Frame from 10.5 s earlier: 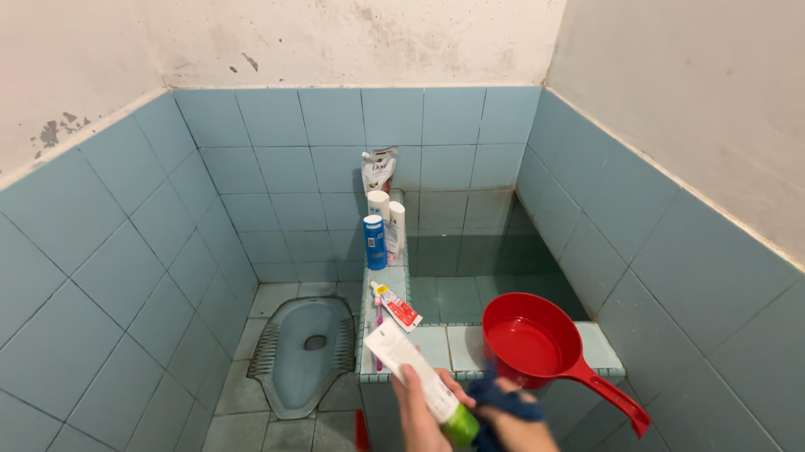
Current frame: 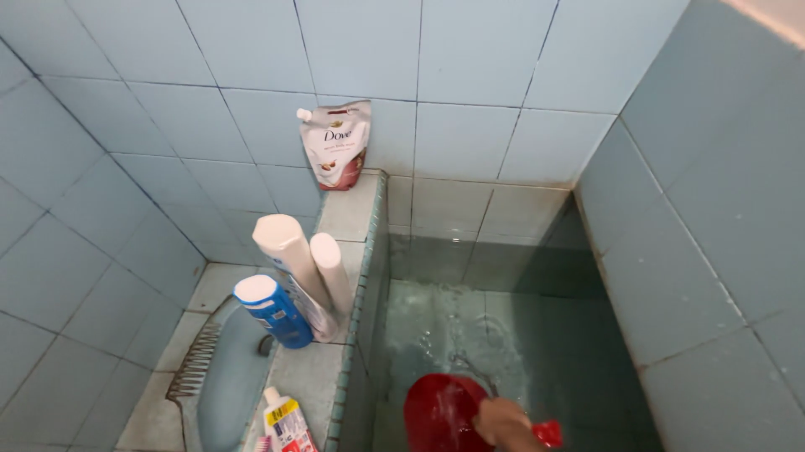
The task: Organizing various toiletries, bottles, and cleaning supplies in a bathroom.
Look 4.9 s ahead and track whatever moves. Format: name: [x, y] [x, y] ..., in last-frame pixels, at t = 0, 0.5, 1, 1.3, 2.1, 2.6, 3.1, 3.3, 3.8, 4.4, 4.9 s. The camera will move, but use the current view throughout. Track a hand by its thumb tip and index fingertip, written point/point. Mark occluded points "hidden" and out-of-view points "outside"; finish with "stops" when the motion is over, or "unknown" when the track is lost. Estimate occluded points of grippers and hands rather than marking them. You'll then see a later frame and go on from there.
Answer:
red plastic water dipper: [449, 414] [517, 416] outside outside outside outside outside stops
right hand: [483, 421]/[493, 425] outside outside outside outside outside outside outside outside outside outside

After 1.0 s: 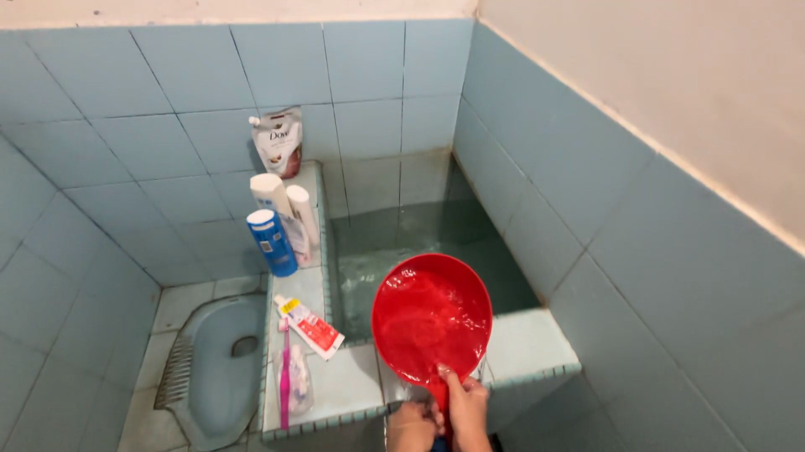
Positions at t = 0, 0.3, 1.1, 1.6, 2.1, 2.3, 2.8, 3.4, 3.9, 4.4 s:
dark blue cloth: [439, 444] outside outside outside outside outside outside outside outside outside
red plastic water dipper: [431, 320] [451, 338] [484, 352] [517, 324] [525, 325] stops
left hand: [428, 424]/[439, 424] [448, 433]/[454, 436] [480, 442]/[474, 434] [479, 428]/[469, 434] outside outside outside outside unknown
right hand: [447, 370]/[441, 389] [480, 392]/[479, 399] [526, 396]/[518, 401] [564, 356]/[566, 380] outside outside outside/[509, 409] outside outside [478, 435]/outside

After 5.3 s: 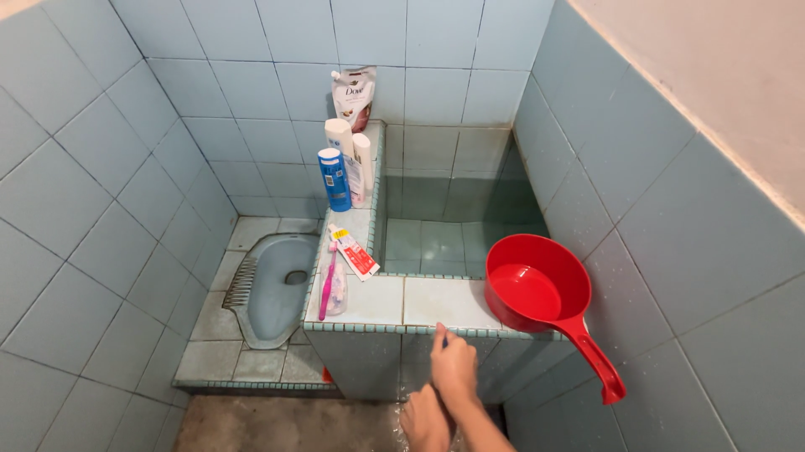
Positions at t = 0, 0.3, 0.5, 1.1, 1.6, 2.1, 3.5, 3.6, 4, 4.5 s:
dark blue cloth: [440, 388] [433, 388] [430, 373] [421, 351] [376, 294] [394, 273] outside outside outside outside
left hand: [441, 397]/[437, 406] [453, 414]/[429, 391] [427, 404]/[406, 381] [392, 362]/[389, 347] [339, 270]/[349, 272] [370, 249]/[355, 263] [523, 430]/[545, 430] [513, 434]/[532, 432] outside/[493, 415] [464, 422]/[482, 391]
right hand: [441, 326]/[443, 338] [430, 330]/[426, 353] [428, 345]/[426, 347] [433, 308]/[431, 323] [405, 300]/[394, 296] [431, 254]/[418, 286] outside/[513, 394] outside/[516, 436] [541, 411]/[541, 406] [547, 414]/[527, 408]

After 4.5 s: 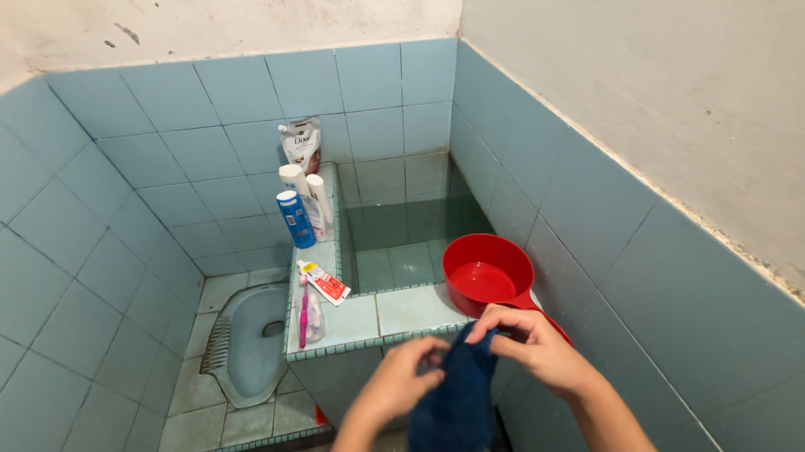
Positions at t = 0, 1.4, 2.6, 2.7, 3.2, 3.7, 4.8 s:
dark blue cloth: [458, 395] [460, 393] [410, 385] [408, 382] [394, 371] [398, 386] [392, 357]
left hand: [436, 380]/[446, 352] [405, 395]/[398, 375] [356, 367]/[354, 341] [349, 371]/[349, 342] [336, 373]/[329, 361] [337, 344]/[335, 345] [378, 372]/[370, 366]
right hand: [491, 346]/[475, 344] [519, 340]/[517, 342] [474, 362]/[471, 346] [484, 370]/[468, 343] [450, 341]/[450, 341] [456, 388]/[438, 372] [394, 337]/[402, 326]

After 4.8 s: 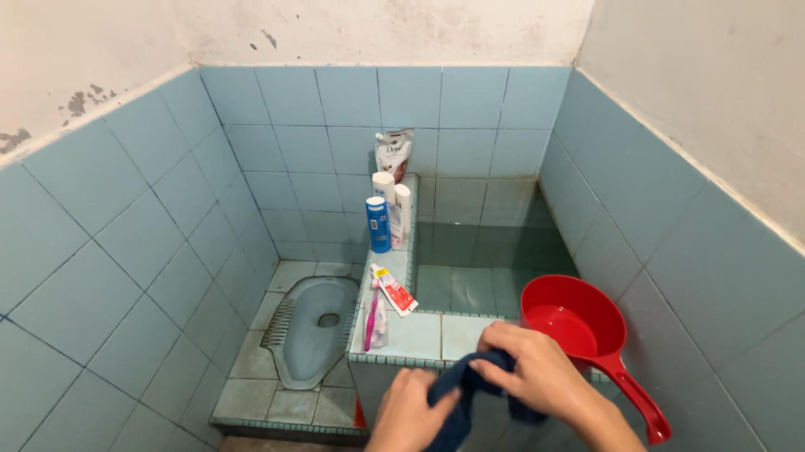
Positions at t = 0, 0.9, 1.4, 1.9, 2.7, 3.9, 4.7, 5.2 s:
dark blue cloth: [470, 387] hidden hidden hidden [537, 285] [589, 416] [491, 425] [447, 402]
blue bottle with white cap: [379, 225] [379, 225] [379, 223] [393, 231] [503, 312] [539, 348] [467, 355] [414, 424]
left hand: [451, 397]/[441, 388] [380, 260]/[382, 250] [391, 225]/[369, 207] [400, 244]/[394, 214] [504, 312]/[501, 286] [550, 334]/[498, 319] [462, 392]/[459, 347] outside/[402, 390]

